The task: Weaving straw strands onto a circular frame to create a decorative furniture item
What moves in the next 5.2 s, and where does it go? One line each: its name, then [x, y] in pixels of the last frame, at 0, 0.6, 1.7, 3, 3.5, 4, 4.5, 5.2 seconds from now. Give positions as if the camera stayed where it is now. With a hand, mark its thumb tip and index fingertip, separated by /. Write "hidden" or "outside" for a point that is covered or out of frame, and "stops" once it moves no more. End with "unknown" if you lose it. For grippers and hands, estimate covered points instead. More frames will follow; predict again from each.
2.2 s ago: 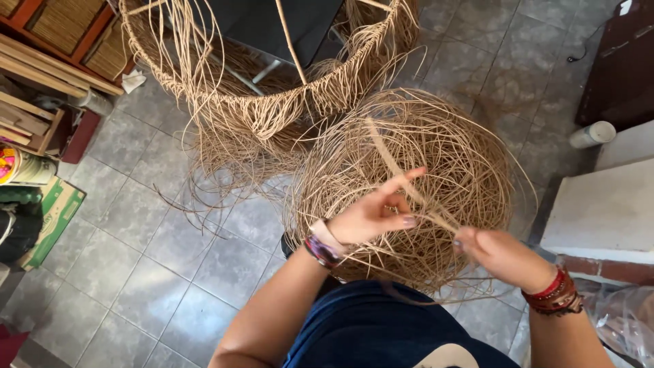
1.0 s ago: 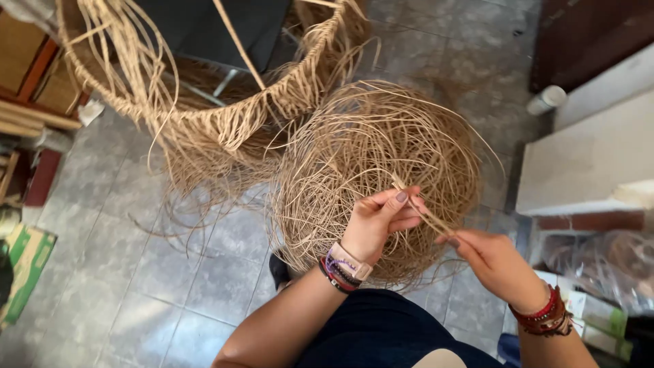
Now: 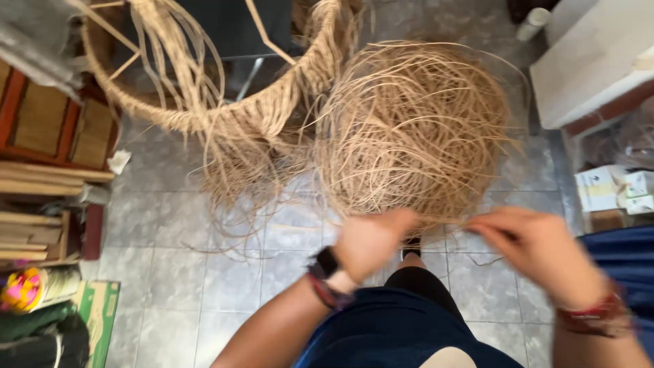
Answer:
thin tan straw strand: [441, 221] [349, 243] [226, 117] [177, 40] [213, 28] outside outside outside
left hand: [396, 238]/[405, 221] [281, 279]/[295, 257] [173, 183]/[184, 173] [121, 57]/[123, 55] [142, 29]/[151, 32] [207, 21]/outside [217, 10]/[218, 11] outside
right hand: [476, 233]/[470, 223] [405, 251]/[398, 242] [271, 82]/[275, 90] [235, 26]/[245, 28] outside outside [233, 19]/[227, 22] outside/[216, 0]

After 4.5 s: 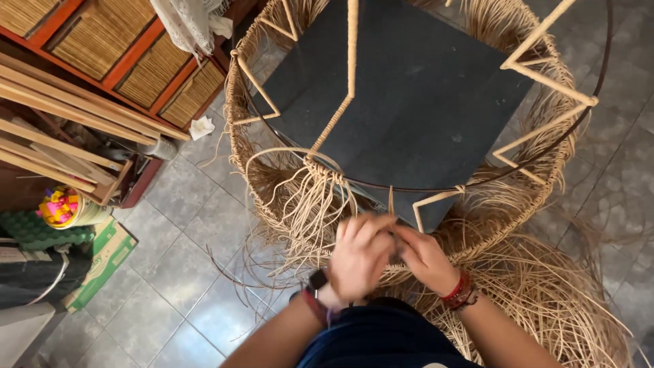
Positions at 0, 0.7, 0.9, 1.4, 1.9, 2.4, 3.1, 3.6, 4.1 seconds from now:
thin tan straw strand: [390, 200] [390, 202] [384, 203] [368, 206] [363, 211] [360, 204] [354, 201] stops
left hand: [389, 246]/[389, 244] [393, 241]/[392, 227] [375, 247]/[372, 252] [363, 294]/[358, 299] [370, 265]/[367, 278] [371, 258]/[373, 257] [352, 277]/[345, 285] [354, 253]/[348, 273] [360, 242]/[348, 250]
right hand: [398, 240]/[389, 233] [399, 220]/[396, 230] [386, 227]/[381, 227] [372, 221]/[367, 221] [364, 218]/[360, 223] [360, 220]/[356, 221] [354, 217]/[348, 217] [352, 216]/[346, 214] [350, 215]/[343, 213]

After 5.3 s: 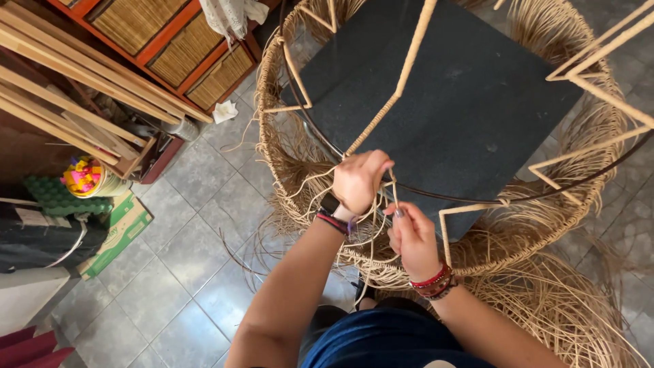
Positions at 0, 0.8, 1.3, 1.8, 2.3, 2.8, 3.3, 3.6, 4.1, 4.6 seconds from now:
thin tan straw strand: [393, 189] [386, 208] [378, 198] hidden hidden hidden hidden hidden hidden hidden
left hand: [394, 165]/[387, 166] [371, 203]/[377, 198] [370, 239]/[386, 218] [347, 260]/[358, 251] outside outside outside outside outside outside
right hand: [401, 214]/[388, 213] [385, 248]/[375, 249] [389, 187]/[389, 182] [410, 248]/[417, 221] outside outside outside outside outside outside

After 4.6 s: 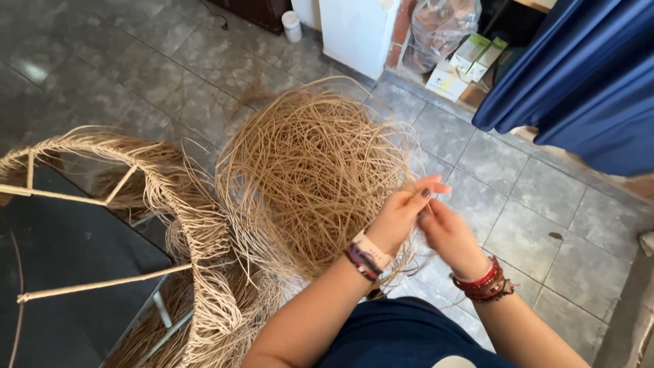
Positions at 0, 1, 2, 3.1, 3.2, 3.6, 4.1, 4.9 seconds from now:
thin tan straw strand: [421, 204] [451, 192] [427, 194] [430, 205] [433, 202] [414, 195] [427, 213] [419, 197]
left hand: [428, 192]/[431, 206] [427, 157]/[439, 168] [343, 129]/[355, 134] [427, 216]/[438, 227] [429, 227]/[442, 235] [409, 189]/[424, 182] [421, 196]/[441, 191] [342, 231]/[338, 239]
right hand: [420, 218]/[416, 224] [476, 225]/[460, 224] [479, 230]/[485, 250] [438, 172]/[418, 159] [429, 155]/[411, 151] [423, 204]/[412, 212] [441, 227]/[429, 244] [501, 194]/[502, 196]

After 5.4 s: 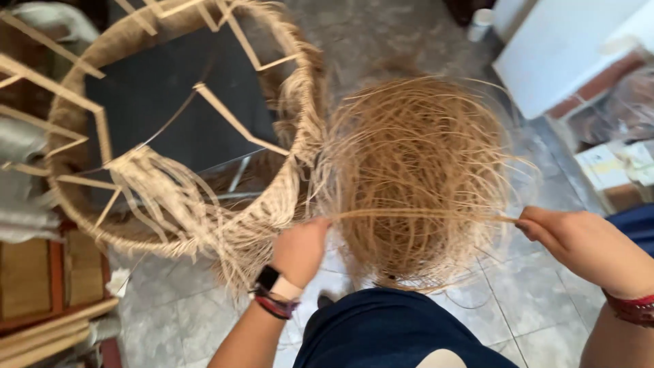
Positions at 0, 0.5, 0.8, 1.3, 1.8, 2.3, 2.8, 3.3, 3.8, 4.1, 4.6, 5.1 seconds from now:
thin tan straw strand: [424, 214] [294, 238] [259, 271] [220, 245] [209, 194] [209, 172] [195, 167] [206, 160] [161, 149] [196, 135] [203, 126] [188, 135]
left hand: [330, 231]/[326, 231] [229, 281]/[230, 273] [234, 294]/[240, 286] [198, 285]/[203, 282] [191, 229]/[192, 242] [189, 190]/[194, 185] [171, 192]/[176, 188] [147, 173]/[143, 163] [190, 153]/[163, 136] [218, 159]/[218, 159] [191, 125]/[191, 125] [205, 150]/[207, 154]
right hand: [515, 230]/[522, 235] [360, 230]/[367, 227] [272, 267]/[277, 266] [238, 232]/[252, 234] [233, 165]/[230, 168] [229, 151]/[228, 163] [225, 143]/[226, 153] [214, 125]/[211, 132] [183, 126]/[176, 134] [189, 140]/[171, 118] [212, 134]/[214, 132] [203, 140]/[203, 144]

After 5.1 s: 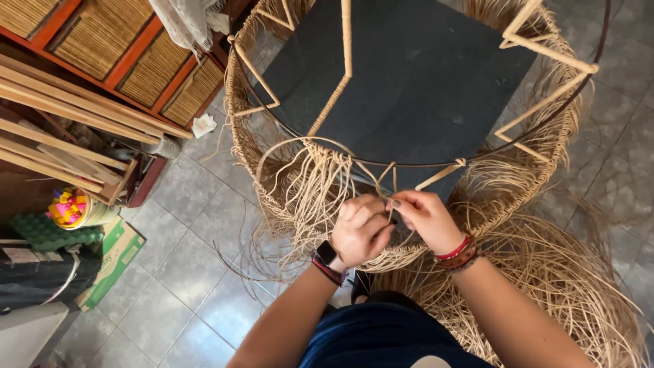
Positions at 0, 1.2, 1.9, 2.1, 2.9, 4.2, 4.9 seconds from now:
thin tan straw strand: [386, 184] [362, 186] [358, 182] [358, 182] [360, 180] [354, 181] [357, 166]
left hand: [387, 222]/[384, 221] [360, 263]/[355, 278] [357, 248]/[359, 257] [361, 255]/[366, 265] [364, 244]/[359, 257] [350, 200]/[350, 213] [333, 117]/[350, 127]
right hand: [393, 201]/[388, 203] [364, 198]/[359, 200] [361, 198]/[354, 201] [361, 196]/[354, 201] [364, 196]/[355, 198] [364, 203]/[357, 202] [377, 207]/[366, 206]

